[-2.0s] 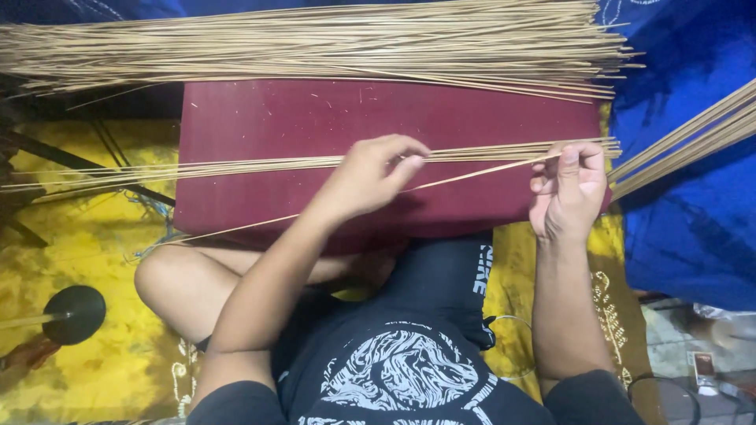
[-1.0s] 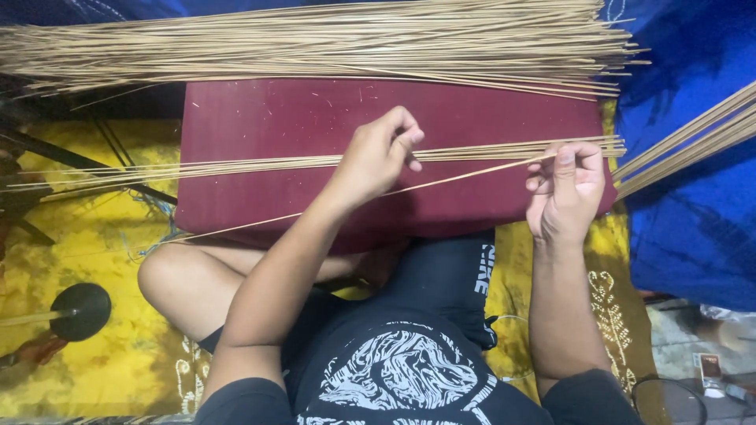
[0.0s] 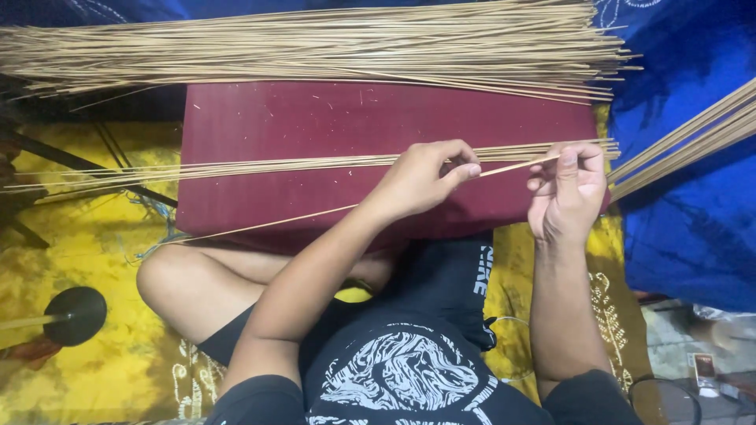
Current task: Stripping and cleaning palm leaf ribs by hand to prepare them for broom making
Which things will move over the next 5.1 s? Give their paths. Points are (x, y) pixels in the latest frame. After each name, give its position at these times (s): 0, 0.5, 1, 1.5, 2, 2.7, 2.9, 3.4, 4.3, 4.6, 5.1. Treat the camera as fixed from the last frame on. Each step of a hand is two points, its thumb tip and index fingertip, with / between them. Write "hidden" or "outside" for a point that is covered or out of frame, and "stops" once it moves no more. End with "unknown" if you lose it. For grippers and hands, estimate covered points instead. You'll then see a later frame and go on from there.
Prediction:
single palm leaf rib: (352, 207) (352, 197) (355, 202) (305, 198) (300, 161) (287, 170) (285, 170) (283, 169) (249, 165) (251, 166) (238, 165)
left hand: (471, 172)/(475, 168) (444, 144)/(440, 154) (345, 198)/(347, 197) (401, 189)/(399, 190) (367, 158)/(369, 155) (361, 171)/(367, 171) (361, 172)/(367, 172) (359, 171)/(367, 171) (329, 164)/(334, 164) (327, 162)/(334, 162) (311, 162)/(321, 162)
right hand: (579, 151)/(575, 152) (589, 152)/(584, 153) (587, 153)/(591, 153) (581, 159)/(577, 152) (556, 128)/(541, 128) (520, 135)/(504, 141) (517, 135)/(502, 141) (517, 133)/(500, 139) (522, 134)/(500, 142) (525, 133)/(501, 142) (535, 131)/(511, 137)

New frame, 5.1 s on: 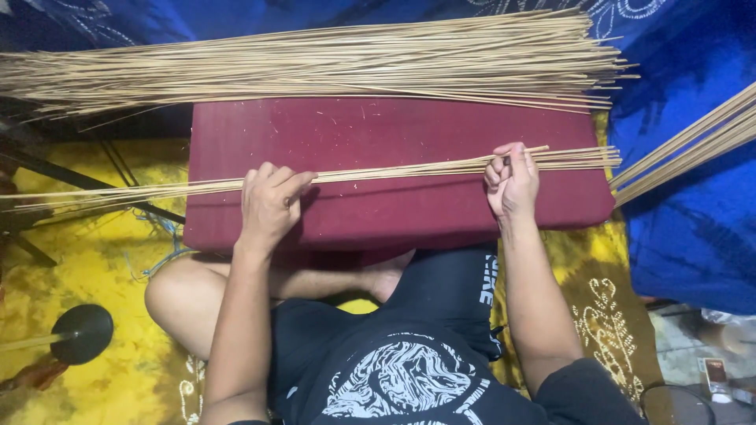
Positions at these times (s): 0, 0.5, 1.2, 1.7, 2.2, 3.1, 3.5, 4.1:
single palm leaf rib: (232, 188) (214, 190) (263, 184) (273, 202) (336, 191) (361, 192) (381, 193) (386, 181)
left hand: (303, 182)/(314, 182) (285, 183)/(297, 182) (326, 188)/(340, 185) (335, 192)/(347, 183) (353, 193)/(359, 189) (336, 200)/(341, 200) (343, 206)/(347, 204) (318, 195)/(317, 202)
right hand: (524, 143)/(502, 150) (522, 143)/(501, 152) (504, 137)/(487, 144) (500, 130)/(484, 134) (476, 140)/(460, 147) (474, 146)/(459, 153) (472, 143)/(459, 152) (452, 145)/(438, 156)

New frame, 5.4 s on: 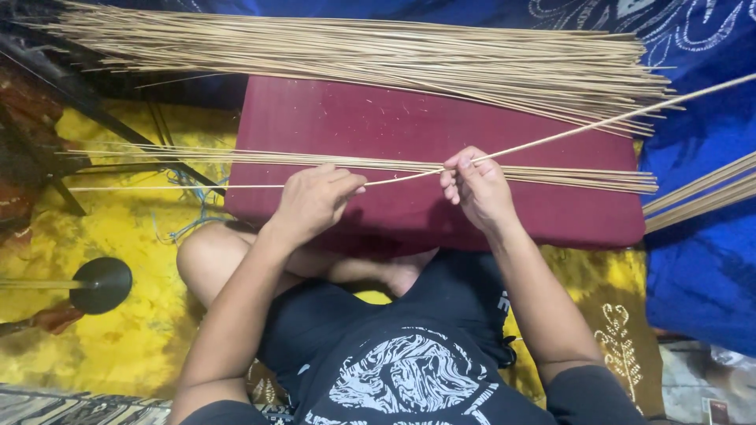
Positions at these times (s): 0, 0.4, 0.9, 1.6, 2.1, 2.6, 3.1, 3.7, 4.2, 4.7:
single palm leaf rib: (435, 172) (452, 166) (464, 168) (483, 157) (492, 152) (508, 147) (519, 146) (503, 147) (469, 136) (430, 162)
left hand: (360, 190)/(353, 192) (346, 190)/(339, 193) (343, 200)/(337, 203) (312, 211)/(310, 213) (270, 207)/(275, 209) (240, 216)/(228, 223) (236, 214)/(219, 215) (213, 203)/(208, 211) (264, 192)/(272, 186) (204, 203)/(218, 191)
right hand: (463, 154)/(449, 161) (461, 156)/(449, 162) (458, 160)/(445, 168) (453, 160)/(444, 167) (488, 143)/(477, 150) (507, 139)/(497, 145) (515, 137)/(505, 144) (510, 136)/(505, 142) (436, 141)/(427, 148) (503, 137)/(489, 145)

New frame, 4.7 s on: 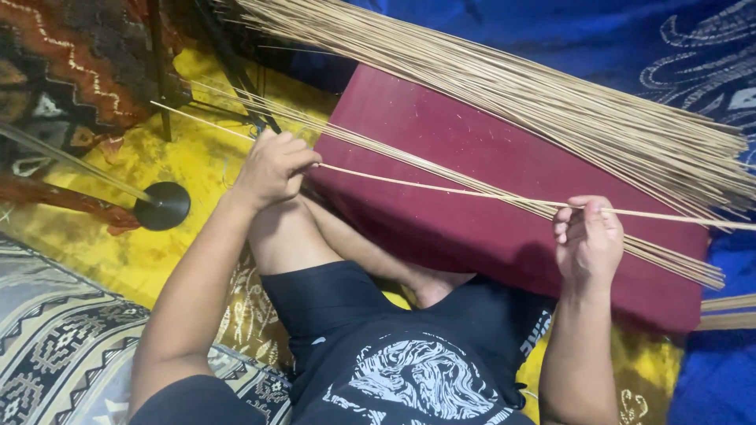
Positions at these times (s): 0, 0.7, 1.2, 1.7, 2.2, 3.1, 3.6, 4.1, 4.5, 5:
single palm leaf rib: (520, 199) (466, 199) (418, 197) (413, 191) (437, 203) (448, 204) (465, 195) hidden hidden hidden
small bundle of palm leaf ribs: (426, 165) (426, 165) (426, 165) (426, 165) (426, 165) (426, 165) (426, 165) (432, 182) (433, 183) (425, 184)
left hand: (298, 170)/(315, 163) (276, 147)/(291, 142) (258, 141)/(266, 138) (438, 207)/(432, 203) (430, 203)/(421, 204) (468, 216)/(462, 214) (497, 210)/(497, 205) (478, 204)/(484, 201) (474, 209)/(489, 188) (467, 204)/(468, 196)
right hand: (598, 199)/(580, 202) (659, 246)/(644, 246) (636, 261)/(621, 260) (619, 254)/(594, 248) (688, 278)/(662, 275) (653, 293)/(674, 274) (639, 266)/(640, 263) (624, 264)/(629, 263) (621, 264)/(650, 241) (609, 262)/(621, 257)

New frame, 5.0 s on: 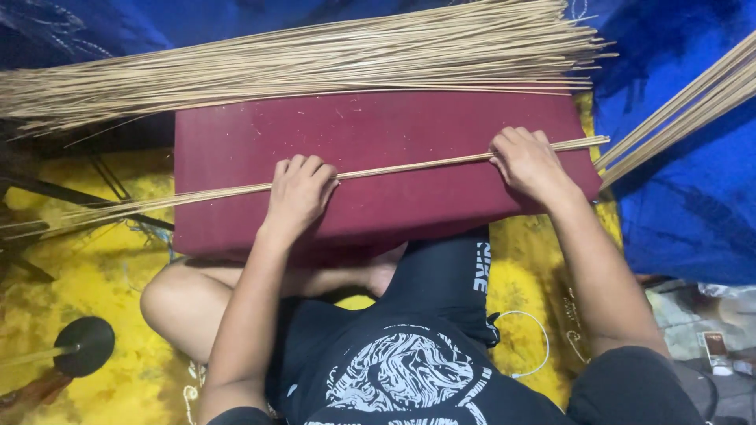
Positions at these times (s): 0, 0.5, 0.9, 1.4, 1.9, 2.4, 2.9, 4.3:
small bundle of palm leaf ribs: (311, 179) (311, 184) (306, 176) (257, 143) (157, 109) (129, 66) (10, 176) (441, 72)
left hand: (336, 184)/(333, 177) (334, 183)/(326, 183) (333, 179)/(330, 175) (195, 135)/(206, 129) outside (36, 78)/outside outside (376, 199)/(379, 203)
right hand: (491, 163)/(498, 152) (492, 166)/(489, 157) (482, 177)/(473, 158) (494, 107)/(496, 112) (511, 152)/(510, 146) (443, 154)/(446, 162) (295, 243)/(300, 248) (377, 120)/(352, 137)

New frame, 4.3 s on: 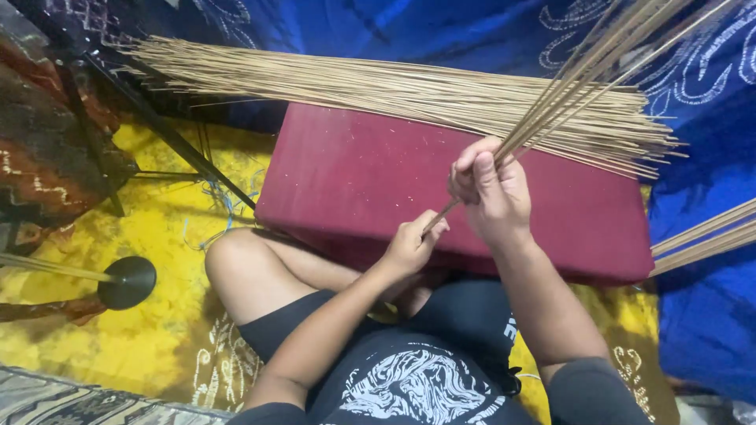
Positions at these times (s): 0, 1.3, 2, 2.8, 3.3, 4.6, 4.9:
small bundle of palm leaf ribs: (520, 136) (538, 130) (521, 132) (501, 110) (480, 101) (259, 112) (235, 143)
left hand: (444, 226)/(445, 231) (248, 191)/(259, 167) (385, 224)/(387, 226) (419, 191)/(436, 184) (455, 162)/(476, 156) (286, 117)/(303, 92) (256, 126)/(270, 109)
right hand: (488, 153)/(459, 162) (546, 105)/(519, 119) (500, 130)/(473, 139) (461, 192)/(446, 202) (414, 231)/(405, 224) (473, 260)/(475, 271) (494, 255)/(504, 262)

